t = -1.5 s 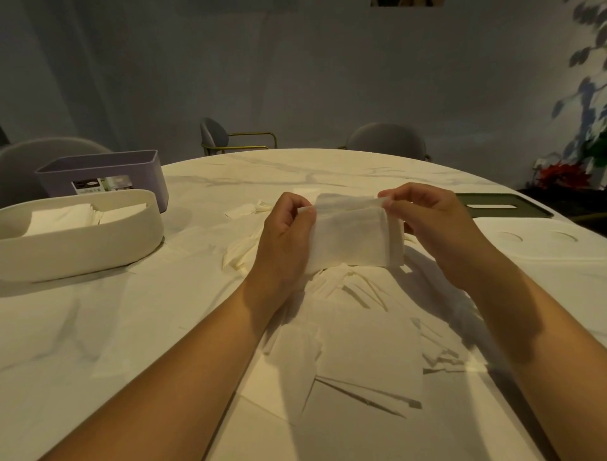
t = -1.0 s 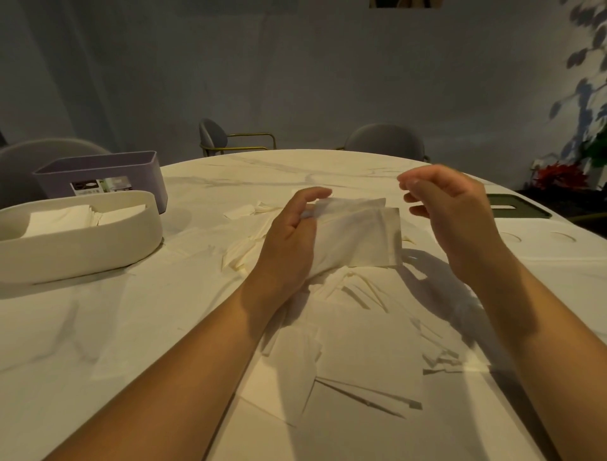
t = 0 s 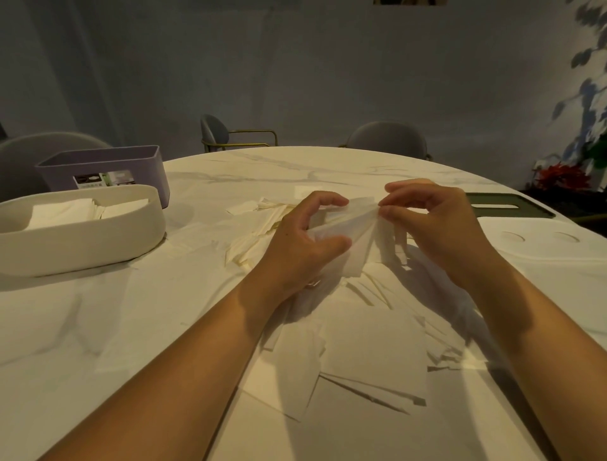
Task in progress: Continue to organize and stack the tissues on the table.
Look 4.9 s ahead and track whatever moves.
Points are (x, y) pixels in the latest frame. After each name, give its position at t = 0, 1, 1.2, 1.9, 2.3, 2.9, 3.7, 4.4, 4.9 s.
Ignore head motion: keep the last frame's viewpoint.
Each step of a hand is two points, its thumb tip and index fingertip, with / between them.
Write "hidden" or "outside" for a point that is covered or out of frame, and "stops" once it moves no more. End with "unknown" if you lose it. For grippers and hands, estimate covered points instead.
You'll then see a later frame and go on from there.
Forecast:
stack of white tissues: (355, 233) (353, 235) (352, 234) (347, 230) (332, 231) (350, 205) (357, 240) (345, 228) (343, 229)
left hand: (354, 229)/(349, 198) (347, 229)/(342, 209) (348, 229)/(340, 207) (328, 213)/(323, 193) (341, 207)/(321, 186) (327, 196)/(323, 176) (347, 241)/(343, 186) (342, 230)/(331, 189) (335, 225)/(321, 179)
right hand: (379, 201)/(378, 196) (388, 217)/(392, 219) (382, 217)/(393, 211) (477, 177)/(478, 166) (339, 210)/(348, 211) (317, 233)/(311, 235) (373, 226)/(373, 171) (385, 206)/(389, 197) (378, 213)/(377, 205)

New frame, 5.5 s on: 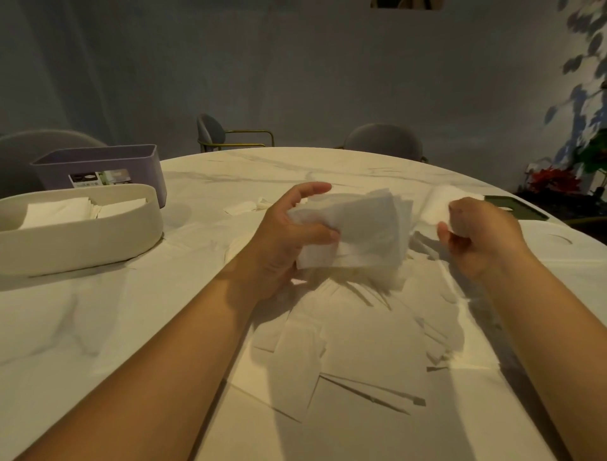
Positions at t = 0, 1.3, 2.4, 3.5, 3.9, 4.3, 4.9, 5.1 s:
stack of white tissues: (353, 234) (344, 229) (347, 228) (359, 246) (346, 235) stops
left hand: (347, 237)/(340, 184) (340, 234)/(319, 178) (342, 223)/(321, 187) (360, 258)/(350, 222) (347, 227)/(316, 177) (353, 227)/(332, 183) (340, 222)/(329, 190) (338, 219)/(328, 194)
right hand: (443, 206)/(442, 198) (385, 203)/(381, 202) (401, 198)/(398, 199) (373, 226)/(370, 228) (383, 198)/(367, 197) (359, 210)/(368, 173) (371, 206)/(372, 205) (378, 206)/(379, 204)

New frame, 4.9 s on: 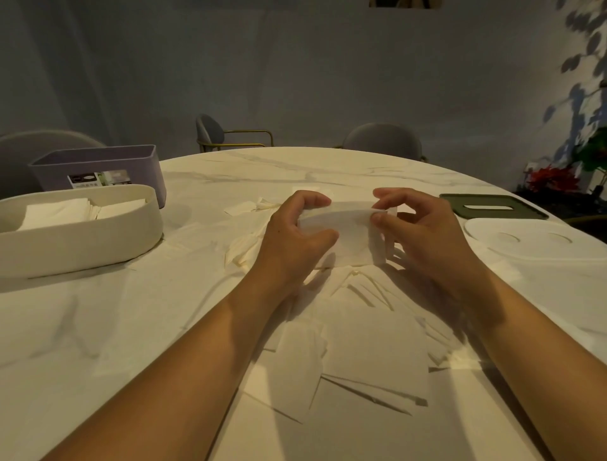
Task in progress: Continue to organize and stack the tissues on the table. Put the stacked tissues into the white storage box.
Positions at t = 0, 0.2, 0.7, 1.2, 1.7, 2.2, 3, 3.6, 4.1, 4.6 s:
stack of white tissues: (345, 235) (346, 233) (347, 232) (361, 221) (367, 232) (257, 213) (110, 183) (116, 207) (114, 200) (114, 200)
left hand: (341, 222)/(329, 190) (338, 219)/(329, 194) (338, 229)/(311, 168) (356, 236)/(336, 197) (355, 213)/(356, 207) (241, 178)/(241, 165) (12, 228)/(30, 223) (19, 231)/(42, 224) (66, 214)/(79, 194) (287, 209)/(286, 194)
right hand: (371, 206)/(373, 205) (378, 205)/(379, 204) (355, 235)/(364, 195) (389, 182)/(393, 170) (368, 188)/(371, 193) (252, 183)/(248, 187) (97, 194)/(122, 168) (113, 200)/(127, 194) (134, 182)/(153, 188) (315, 196)/(322, 199)

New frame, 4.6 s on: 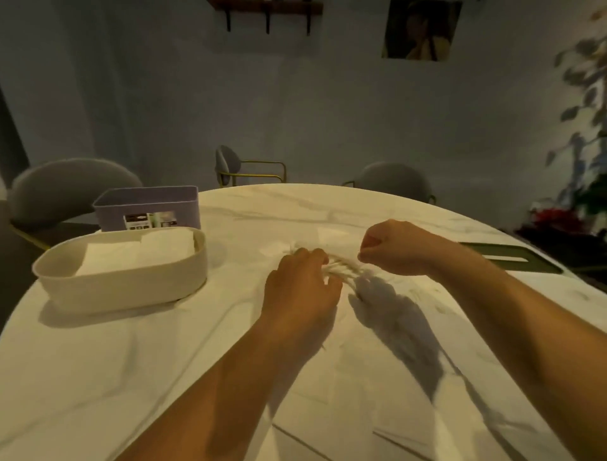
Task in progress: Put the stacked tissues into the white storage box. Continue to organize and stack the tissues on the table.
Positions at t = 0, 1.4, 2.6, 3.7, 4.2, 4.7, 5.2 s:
stack of white tissues: hidden (358, 291) (347, 277) (302, 268) (301, 268) (316, 268) (349, 284)
folded white tissue: hidden (387, 263) (377, 248) hidden hidden hidden hidden
folded white tissue: hidden hidden hidden (367, 273) (370, 263) (417, 252) (356, 269)
left hand: (332, 263)/(328, 247) (356, 284)/(357, 276) (344, 263)/(362, 259) (264, 243)/(322, 249) (267, 243)/(315, 247) (285, 237)/(323, 238) (329, 239)/(356, 249)
right hand: (356, 251)/(360, 252) (386, 266)/(401, 245) (398, 246)/(391, 241) (388, 288)/(375, 291) (389, 270)/(382, 253) (437, 249)/(446, 249) (362, 283)/(356, 276)

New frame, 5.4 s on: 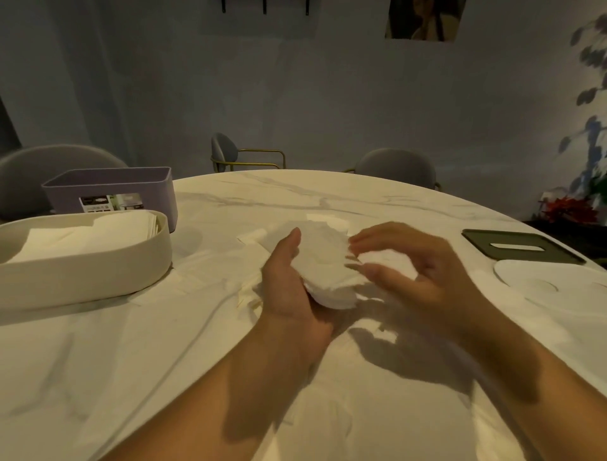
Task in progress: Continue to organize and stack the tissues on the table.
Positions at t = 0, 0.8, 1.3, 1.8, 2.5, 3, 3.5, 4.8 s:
stack of white tissues: (327, 267) (281, 254) (286, 255) (289, 256) (321, 261) (325, 268) (323, 262) (309, 262)
folded white tissue: hidden (356, 280) (360, 279) (372, 247) (394, 262) (404, 244) (330, 253) hidden
left hand: (303, 224)/(340, 234) (232, 221)/(283, 216) (236, 217)/(287, 216) (244, 219)/(294, 217) (298, 216)/(319, 225) (298, 223)/(332, 231) (306, 225)/(323, 232) (283, 227)/(302, 226)
right hand: (356, 263)/(345, 250) (372, 293)/(354, 278) (360, 293)/(348, 257) (397, 234)/(385, 237) (392, 258)/(394, 261) (413, 253)/(410, 245) (360, 250)/(347, 247) (419, 263)/(425, 238)

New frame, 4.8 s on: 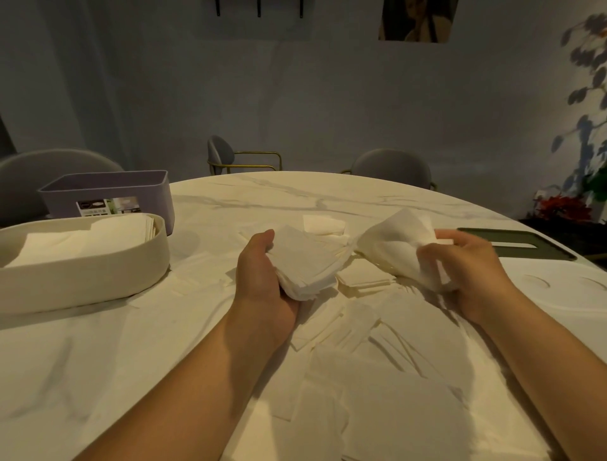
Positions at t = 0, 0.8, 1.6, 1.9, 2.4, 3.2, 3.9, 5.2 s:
stack of white tissues: (304, 261) (321, 265) (314, 259) (341, 270) (326, 270) (355, 242) (354, 251) (356, 268)
folded white tissue: (402, 247) (323, 239) hidden hidden hidden hidden hidden hidden
folded white tissue: hidden hidden (393, 225) (384, 215) (326, 253) hidden hidden hidden
left hand: (279, 227)/(298, 227) (275, 212)/(322, 216) (297, 235)/(310, 234) (316, 236)/(339, 238) (317, 220)/(328, 229) (339, 253)/(315, 218) (335, 247)/(313, 214) (302, 238)/(312, 242)
right hand: (413, 261)/(419, 237) (349, 256)/(335, 243) (415, 235)/(415, 237) (387, 219)/(388, 211) (349, 269)/(323, 261) (386, 231)/(383, 203) (378, 255)/(374, 215) (365, 256)/(370, 224)

